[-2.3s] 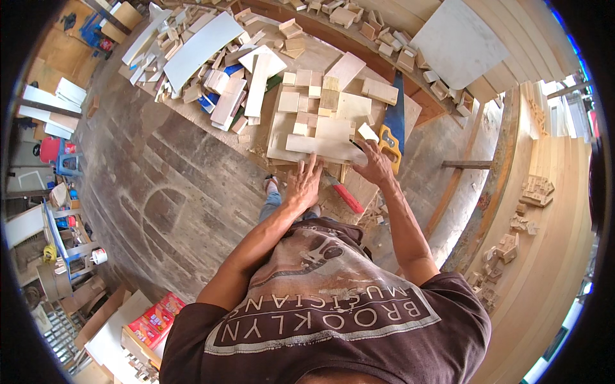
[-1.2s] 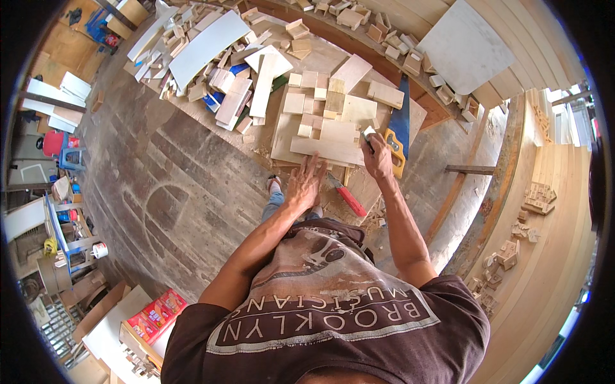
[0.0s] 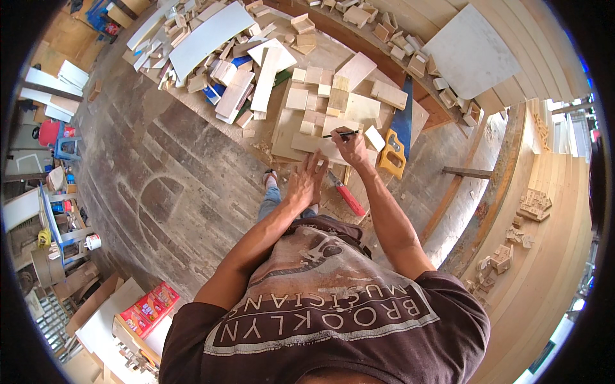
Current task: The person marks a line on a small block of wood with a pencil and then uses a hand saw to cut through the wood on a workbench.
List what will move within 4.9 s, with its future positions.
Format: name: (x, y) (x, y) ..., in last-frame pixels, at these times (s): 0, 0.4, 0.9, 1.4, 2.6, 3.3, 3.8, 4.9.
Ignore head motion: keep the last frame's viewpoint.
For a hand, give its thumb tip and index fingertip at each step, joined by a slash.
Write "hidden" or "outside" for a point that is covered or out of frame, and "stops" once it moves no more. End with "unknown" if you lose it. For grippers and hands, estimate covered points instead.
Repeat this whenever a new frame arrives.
dark pencil: (341, 134) (361, 138) (383, 141) (347, 137) (350, 151) (351, 149) (377, 167) (368, 163)
long narrow wooden strip: (329, 148) (329, 149) (332, 149) (329, 148) (329, 149) (328, 148) (384, 149) (374, 142)
left hand: (317, 184)/(326, 159) (318, 183)/(326, 158) (316, 181)/(325, 159) (315, 181)/(326, 158) (312, 184)/(326, 158) (314, 184)/(325, 159) (315, 181)/(322, 157) (302, 149)/(305, 144)
right hand: (333, 133)/(335, 133) (352, 137)/(355, 137) (370, 141)/(372, 141) (339, 138)/(341, 136) (345, 164)/(346, 144) (349, 163)/(345, 140) (367, 165)/(372, 164) (360, 155)/(365, 155)

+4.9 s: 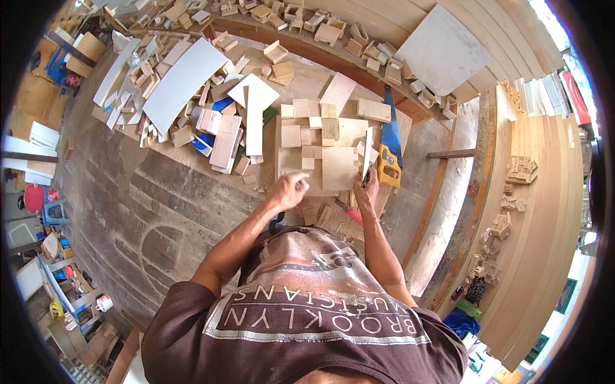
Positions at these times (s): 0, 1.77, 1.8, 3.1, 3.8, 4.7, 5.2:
dark pencil: (366, 179) (361, 202) (360, 202) (364, 196) (383, 192) (366, 196) (357, 198)
long narrow wooden strip: (367, 158) (352, 183) (351, 183) (368, 175) (383, 181) (365, 194) (355, 181)
square notched wooden panel: (339, 168) (339, 168) (339, 168) (339, 169) (355, 178) (344, 189) (337, 187)
left hand: (304, 184)/(305, 177) (324, 181)/(324, 175) (324, 181)/(323, 175) (316, 193)/(316, 186) (338, 195)/(326, 176) (329, 187)/(319, 173) (318, 189)/(313, 177)
right hand: (357, 173)/(362, 172) (344, 205)/(364, 190) (343, 206)/(363, 190) (354, 192)/(368, 185) (371, 189)/(379, 180) (359, 200)/(358, 190) (349, 196)/(354, 190)

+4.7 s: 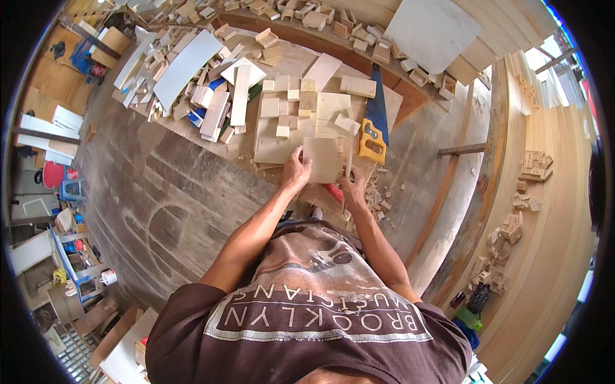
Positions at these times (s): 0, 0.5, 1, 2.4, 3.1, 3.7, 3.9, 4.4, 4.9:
dark pencil: (350, 174) (344, 177) (343, 173) (341, 173) (335, 169) (336, 168) (335, 167) (350, 163) (357, 153)
long narrow wooden strip: (348, 171) (342, 160) (343, 154) (338, 154) (333, 150) (334, 149) (333, 148) (351, 146) (356, 136)
left hand: (310, 160)/(303, 147) (301, 163)/(298, 152) (302, 161)/(300, 149) (301, 165)/(297, 154) (296, 161)/(294, 150) (296, 161)/(294, 151) (296, 161)/(293, 151) (289, 160)/(287, 151) (282, 166)/(279, 160)
right hand: (340, 176)/(341, 166) (334, 175)/(341, 169) (335, 170)/(343, 164) (333, 171)/(340, 163) (330, 167)/(337, 159) (329, 165)/(337, 158) (329, 165)/(337, 158) (341, 158)/(352, 155) (345, 150)/(359, 148)

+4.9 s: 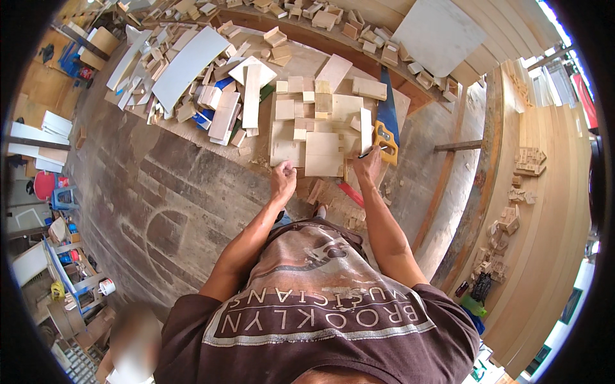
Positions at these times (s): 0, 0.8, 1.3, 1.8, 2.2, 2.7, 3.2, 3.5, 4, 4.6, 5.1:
dark pencil: (368, 154) (359, 169) (351, 169) (354, 160) (353, 158) (352, 157) (352, 158) (352, 157) (351, 157) (353, 159) (365, 167)
long narrow wooden strip: (366, 137) (356, 150) (348, 150) (354, 142) (351, 139) (351, 139) (351, 139) (351, 139) (350, 138) (352, 139) (362, 146)
square notched wooden panel: (324, 155) (324, 154) (328, 154) (333, 147) (333, 144) stops
left hand: (294, 168)/(290, 162) (302, 168)/(298, 159) (313, 173)/(308, 160) (321, 166)/(315, 152) (320, 164)/(312, 149) (320, 163)/(312, 148) (320, 164)/(312, 149) (321, 164)/(313, 149) (320, 164)/(311, 149) (320, 165)/(312, 150) (320, 166)/(323, 152)
right hand: (356, 151)/(370, 149) (350, 165)/(357, 161) (345, 166)/(353, 160) (350, 159)/(358, 152) (348, 156)/(356, 150) (349, 156)/(356, 149) (348, 156)/(356, 150) (348, 156)/(356, 149) (348, 155)/(354, 150) (348, 156)/(356, 151) (355, 160)/(370, 152)

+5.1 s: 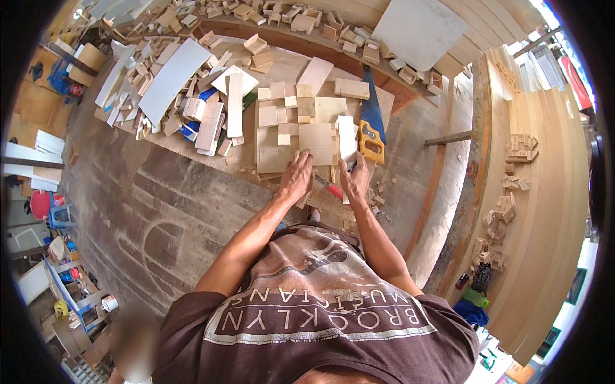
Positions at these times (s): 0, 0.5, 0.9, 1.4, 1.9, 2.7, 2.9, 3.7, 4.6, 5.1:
dark pencil: (353, 167) (337, 173) (334, 165) (335, 165) (333, 168) (322, 145) (321, 145) (317, 142) (349, 154) (347, 155)
long narrow wooden strip: (348, 147) (329, 159) (328, 154) (328, 154) (329, 153) (328, 163) (329, 163) (329, 163) (336, 155) (342, 151)
left hand: (308, 170)/(309, 156) (307, 162)/(309, 152) (309, 162)/(316, 148) (309, 168)/(323, 148) (309, 166)/(322, 148) (313, 163)/(315, 155) (313, 164)/(315, 153) (312, 163)/(314, 152) (303, 164)/(325, 145) (307, 164)/(314, 148)
right hand: (342, 161)/(357, 153) (322, 173)/(340, 161) (320, 167)/(338, 153) (319, 165)/(338, 153) (327, 165)/(340, 153) (317, 141)/(321, 136) (316, 141)/(320, 136) (314, 139)/(318, 136) (327, 173)/(342, 157) (333, 169)/(348, 158)

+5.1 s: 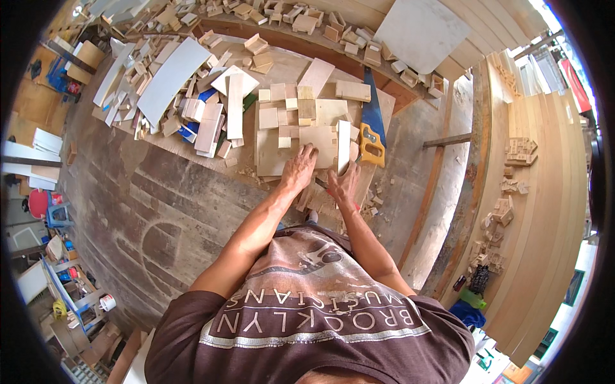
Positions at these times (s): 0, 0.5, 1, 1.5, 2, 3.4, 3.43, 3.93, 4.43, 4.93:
dark pencil: (348, 158) (346, 159) (349, 159) (353, 159) (338, 159) (336, 166) (335, 166) (355, 144) (327, 166) (327, 166)
long narrow wooden strip: (343, 154) (344, 145) (390, 154) (342, 180) (324, 173) (318, 176) (317, 176) (317, 179) (319, 183) (321, 185)
square notched wooden panel: (317, 146) (317, 147) (345, 165) (334, 147) (321, 140) (318, 145) stops
left hand: (307, 166)/(315, 150) (311, 168)/(310, 153) (332, 153)/(328, 134) (304, 145)/(301, 127) (294, 144)/(288, 128) (289, 149)/(281, 134) (289, 149)/(280, 134) (282, 147)/(277, 136) stops
right hand: (334, 172)/(348, 161) (337, 162)/(343, 156) (373, 171)/(375, 164) (336, 194)/(352, 162) (324, 189)/(336, 162) (321, 192)/(332, 165) (322, 192)/(332, 165) (355, 173)/(349, 152) (351, 180)/(341, 166) (353, 177)/(342, 165)

